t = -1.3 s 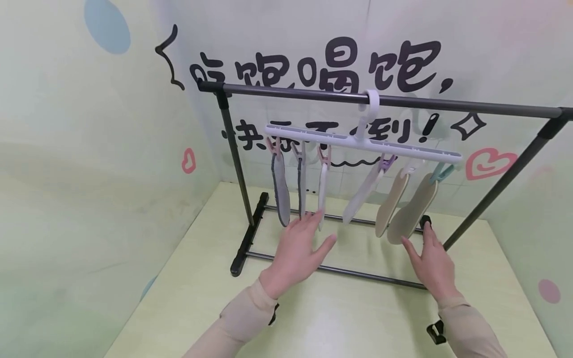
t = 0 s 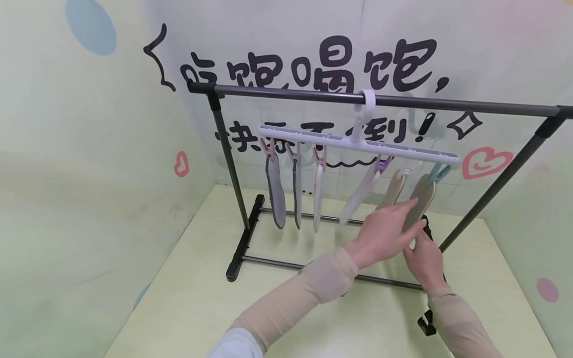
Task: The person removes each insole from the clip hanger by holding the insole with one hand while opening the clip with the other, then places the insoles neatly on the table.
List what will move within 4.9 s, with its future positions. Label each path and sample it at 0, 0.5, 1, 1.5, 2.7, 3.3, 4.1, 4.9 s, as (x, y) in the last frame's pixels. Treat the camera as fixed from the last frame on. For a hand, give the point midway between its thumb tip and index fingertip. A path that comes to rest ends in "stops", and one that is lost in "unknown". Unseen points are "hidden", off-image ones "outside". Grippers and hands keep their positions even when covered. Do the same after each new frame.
beige insole: (419, 201) (425, 188) (420, 222) (414, 230) (411, 230) (414, 238) (418, 245) (422, 247)
left hand: (413, 208) (426, 196) (429, 183) (433, 173) (433, 178) (438, 180) (450, 172) (432, 188)
right hand: (401, 232) (395, 235) (397, 238) (396, 235) (398, 243) (402, 256) (406, 259) (410, 265)

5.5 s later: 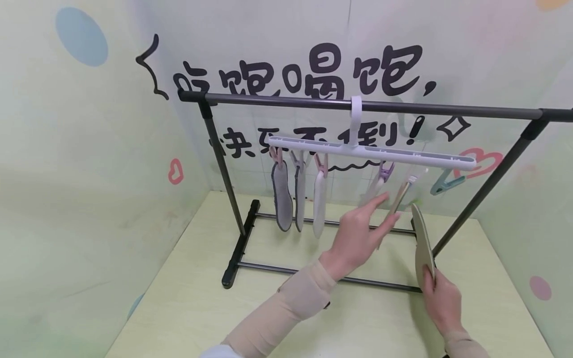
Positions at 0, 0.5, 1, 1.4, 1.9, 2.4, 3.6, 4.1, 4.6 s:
beige insole: (424, 251) (427, 262) (441, 285) (448, 294) (468, 301) (468, 300) (479, 311) stops
left hand: (385, 205) (361, 213) (349, 218) (346, 222) (340, 224) (335, 224) (332, 224) (337, 218) (346, 210)
right hand: (416, 272) (431, 283) (447, 296) (460, 306) (482, 319) (483, 314) unknown

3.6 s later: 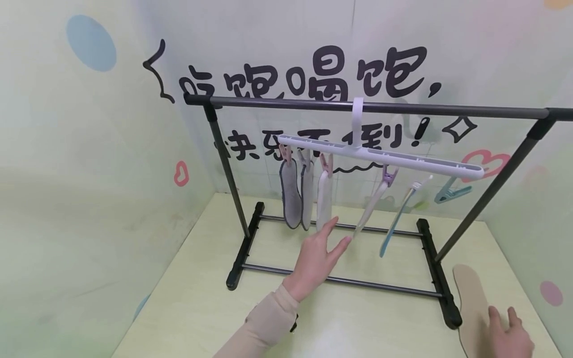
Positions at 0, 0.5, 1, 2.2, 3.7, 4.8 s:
left hand: (336, 226) (341, 220) (349, 212) (392, 191) (408, 170) (409, 175)

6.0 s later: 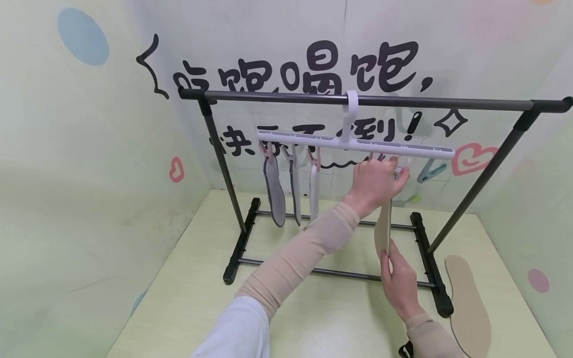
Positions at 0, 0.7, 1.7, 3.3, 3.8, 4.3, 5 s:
beige insole: (383, 227) (411, 239) (425, 242) (472, 284) (467, 295) (468, 299) (470, 305)
left hand: (392, 171) (394, 171) (387, 186) (326, 231) (319, 234) (316, 234) (310, 230)
right hand: (377, 245) (397, 269) (412, 266) (494, 313) (486, 318) unknown

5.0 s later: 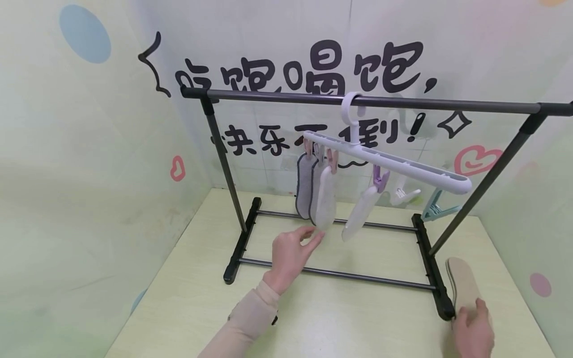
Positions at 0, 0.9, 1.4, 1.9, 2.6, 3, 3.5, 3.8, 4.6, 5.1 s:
white insole: (360, 213) (360, 213) (360, 213) (360, 213) (360, 213) (360, 218) (365, 216) (366, 217) (374, 223) (381, 233)
left hand: (312, 230) (318, 200) (343, 180) (358, 173) (371, 171) (380, 177) (379, 176) (376, 175) (373, 172) (372, 170)
right hand: (467, 303) (388, 256) (352, 241) (342, 231) (343, 223) (346, 222) (351, 229) (355, 235) (366, 246) (375, 259)

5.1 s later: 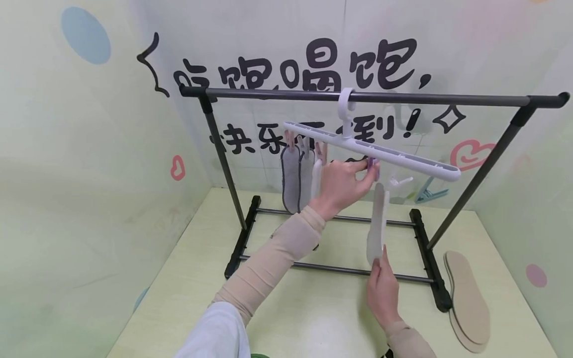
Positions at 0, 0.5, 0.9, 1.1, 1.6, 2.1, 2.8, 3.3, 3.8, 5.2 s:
white insole: (377, 226) (401, 235) (418, 238) (422, 240) (463, 257) (484, 280) (478, 288) (475, 294) (472, 287) (476, 299)
left hand: (368, 166) (369, 169) (358, 184) (350, 193) (333, 208) (321, 211) (318, 221) (316, 221) (305, 221) (306, 170)
right hand: (373, 253) (395, 265) (413, 272) (420, 276) (451, 293) (488, 311) unknown

